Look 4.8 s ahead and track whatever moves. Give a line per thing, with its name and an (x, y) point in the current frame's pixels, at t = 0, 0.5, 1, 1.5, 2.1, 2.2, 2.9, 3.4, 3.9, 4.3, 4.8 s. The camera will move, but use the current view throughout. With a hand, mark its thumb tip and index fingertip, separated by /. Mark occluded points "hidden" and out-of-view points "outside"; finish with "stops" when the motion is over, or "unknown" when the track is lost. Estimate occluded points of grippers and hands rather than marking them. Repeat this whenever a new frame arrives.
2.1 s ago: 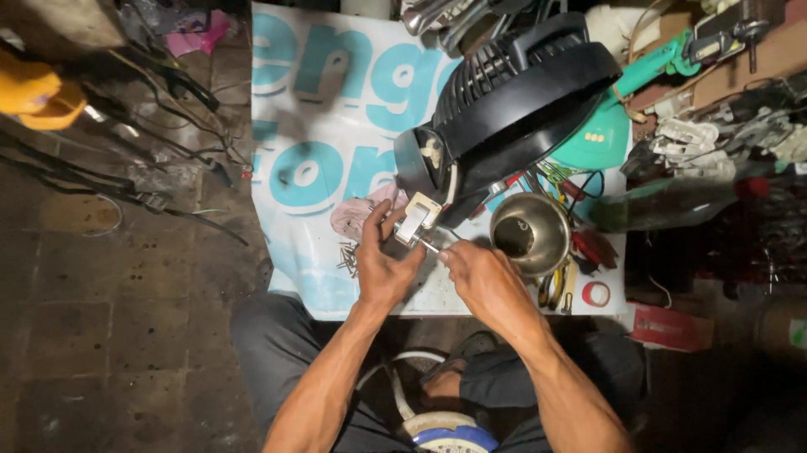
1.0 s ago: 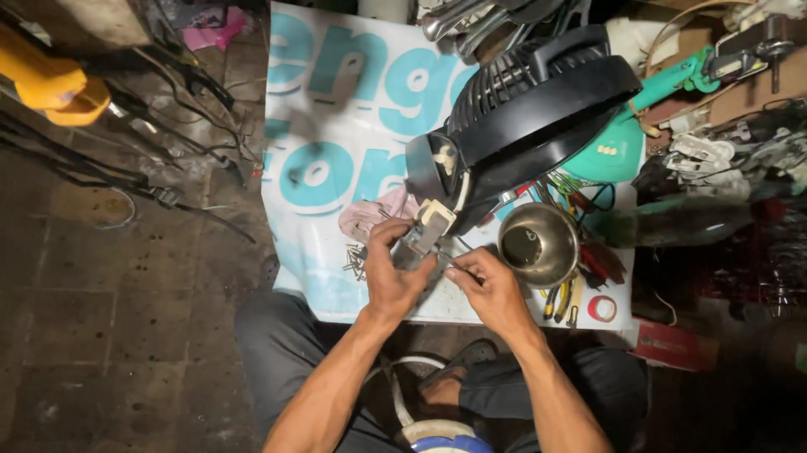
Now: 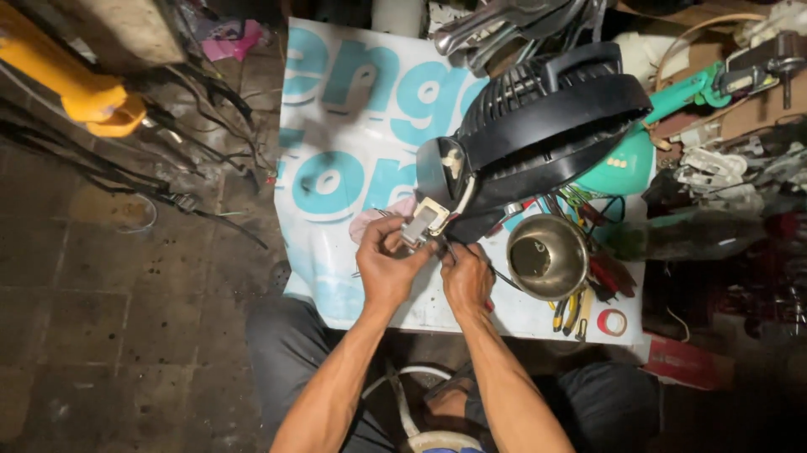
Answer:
small metal fan motor: (422, 224) (425, 233) (422, 245) (420, 248) (433, 242) (433, 242) (431, 236) stops
long thin screw: hidden (464, 253) (436, 243) (437, 248) (440, 245) (442, 247) (451, 260) stops
left hand: (435, 246)/(402, 225) (430, 254)/(409, 234) (430, 264)/(416, 247) (432, 270)/(422, 248) (436, 259)/(427, 247) (435, 257)/(425, 245) (438, 251)/(412, 233) stops
right hand: (449, 257)/(449, 251) (470, 266)/(468, 263) (429, 250)/(427, 249) (436, 252)/(427, 256) (446, 252)/(433, 243) (451, 247)/(445, 231) (463, 276)/(461, 267) (459, 275)/(461, 261) (455, 275)/(454, 267) (459, 272)/(456, 267) (462, 272)/(459, 274)

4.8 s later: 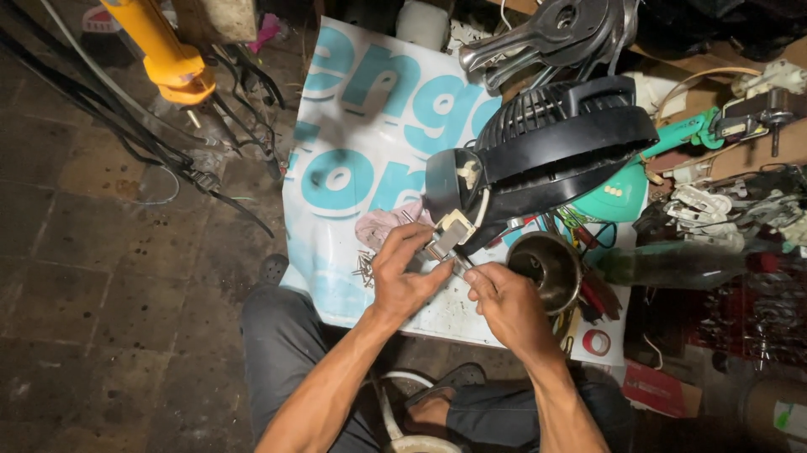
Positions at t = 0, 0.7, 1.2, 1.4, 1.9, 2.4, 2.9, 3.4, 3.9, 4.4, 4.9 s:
red-handled screwdriver: hidden hidden hidden hidden hidden hidden (509, 349) (496, 345) (482, 310) (487, 301) (476, 315)
left hand: (452, 255)/(433, 234) (453, 255)/(433, 236) (452, 255)/(433, 235) (453, 256)/(432, 235) (453, 253)/(429, 233) (452, 253)/(428, 231) (445, 241)/(417, 223) (425, 216)/(443, 219) (432, 212)/(448, 223) stops
right hand: (470, 275)/(466, 277) (464, 278)/(469, 273) (467, 274)/(467, 278) (462, 280)/(470, 269) (471, 272)/(464, 275) (465, 269)/(463, 269) (502, 298)/(486, 292) (490, 350)/(482, 317) (480, 320)/(478, 285) (483, 313)/(490, 294) (466, 320)/(477, 312)

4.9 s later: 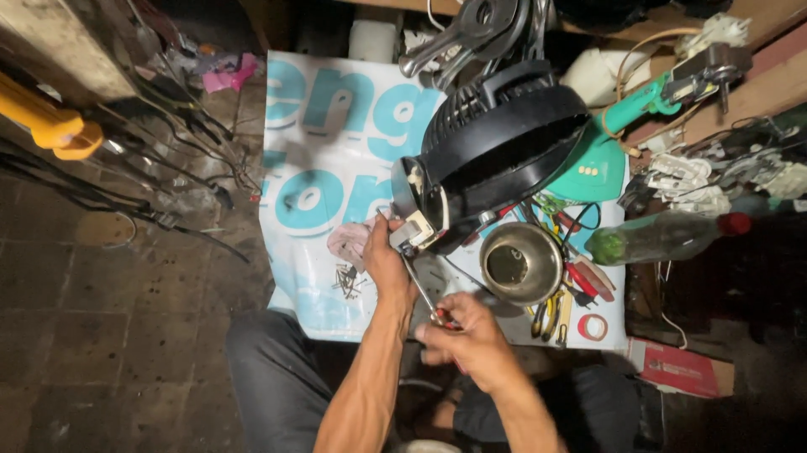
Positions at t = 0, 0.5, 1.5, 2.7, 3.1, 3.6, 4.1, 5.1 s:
small metal fan motor: (409, 234) (409, 232) (408, 229) (407, 234) (425, 247) (435, 247) (434, 249) (399, 219)
red-handled screwdriver: (436, 315) (435, 323) (424, 306) (479, 314) stops
left hand: (378, 218)/(400, 227) (377, 216)/(402, 223) (375, 214)/(402, 221) (420, 261)/(368, 218) (442, 270)/(401, 225) (448, 267)/(417, 210) (444, 268)/(399, 199) (408, 244)/(379, 232)
right hand: (426, 321)/(438, 312) (432, 306)/(420, 301) (422, 293)/(419, 316) (431, 309)/(436, 293) (443, 271)/(442, 262) (444, 254)/(440, 260) (455, 274)/(444, 248) (425, 232)/(434, 207)

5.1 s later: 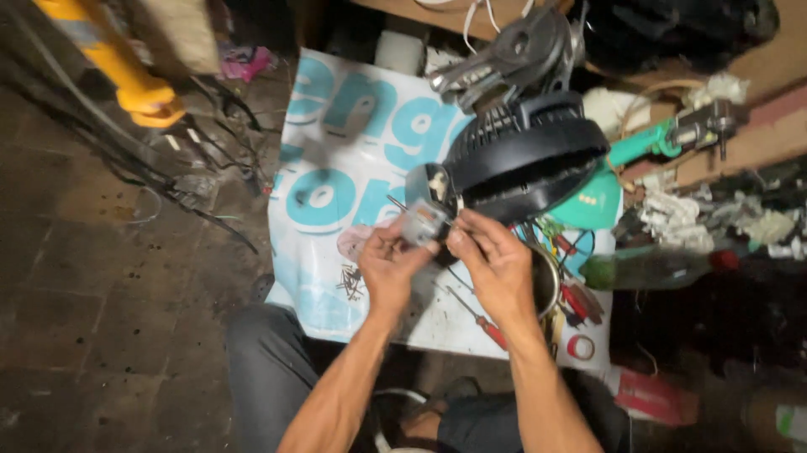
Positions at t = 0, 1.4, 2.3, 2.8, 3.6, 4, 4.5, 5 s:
red-handled screwdriver: (480, 322) hidden hidden hidden hidden hidden (459, 314) (469, 322)
long thin screw: (451, 225) (411, 241) (416, 251) (421, 253) (425, 259) (424, 259) (416, 254) hidden
left hand: (432, 247)/(403, 234) (386, 229)/(388, 237) (405, 241)/(392, 234) (410, 243)/(397, 235) (412, 245)/(398, 234) (413, 247)/(398, 234) (407, 239)/(393, 228) (398, 237)/(390, 234)
right hand: (453, 237)/(462, 214) (419, 250)/(412, 244) (423, 258)/(425, 248) (427, 260)/(430, 252) (427, 269)/(439, 260) (418, 270)/(435, 269) (449, 314)/(455, 307) (464, 329)/(468, 326)

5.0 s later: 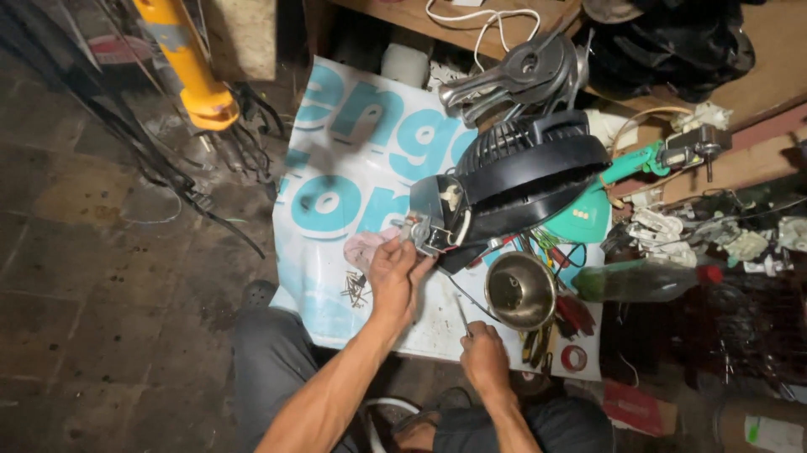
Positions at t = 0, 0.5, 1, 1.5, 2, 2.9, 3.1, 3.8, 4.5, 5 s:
small metal fan motor: (426, 234) (428, 242) (428, 238) (426, 238) (431, 241) (442, 247) stops
red-handled screwdriver: (470, 335) (470, 275) (505, 278) (482, 301) (481, 303) (486, 310) (478, 300) (475, 299) (482, 308) (472, 298)
left hand: (411, 249)/(402, 246) (414, 249)/(416, 250) (414, 253)/(407, 256) (421, 254)/(409, 249) (431, 261)/(414, 252) (441, 269)/(423, 258) stops
right hand: (467, 341)/(470, 338) (476, 276)/(484, 264) (500, 285)/(494, 271) (479, 305)/(472, 283) (482, 307)/(479, 290) (468, 311)/(480, 306) (469, 305)/(482, 310) (468, 295)/(477, 309) (460, 300)/(470, 288) (461, 296)/(462, 297)

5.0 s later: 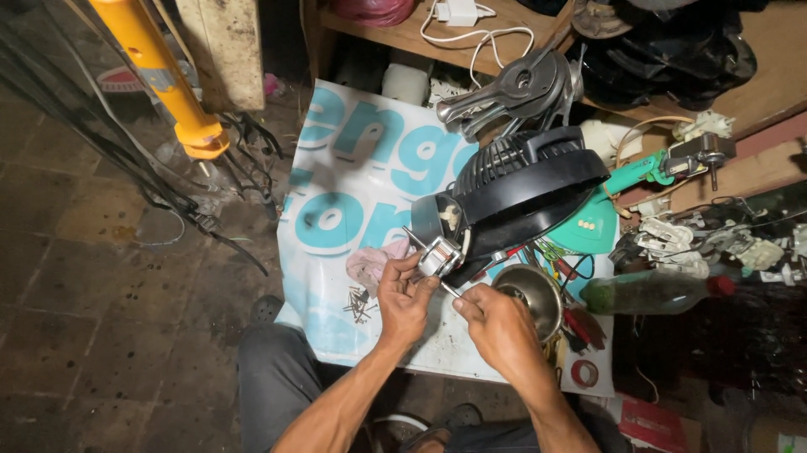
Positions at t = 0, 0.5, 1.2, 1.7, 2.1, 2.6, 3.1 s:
small metal fan motor: (439, 257) (423, 251) (447, 253) (448, 251) (451, 252) (455, 251) (461, 253)
red-handled screwdriver: (472, 308) (500, 355) (487, 337) (485, 331) (482, 323) (474, 328) (478, 338)
left hand: (436, 278)/(419, 267) (398, 248)/(407, 242) (431, 233)/(434, 234) (429, 230)/(435, 232) (433, 234)/(438, 233) (433, 240)/(440, 234) (438, 239)/(444, 240)
right hand: (460, 306)/(462, 307) (503, 339)/(487, 332) (483, 343)/(476, 317) (482, 339)/(476, 312) (477, 342)/(477, 312) (473, 332)/(469, 328) (470, 340)/(474, 328)

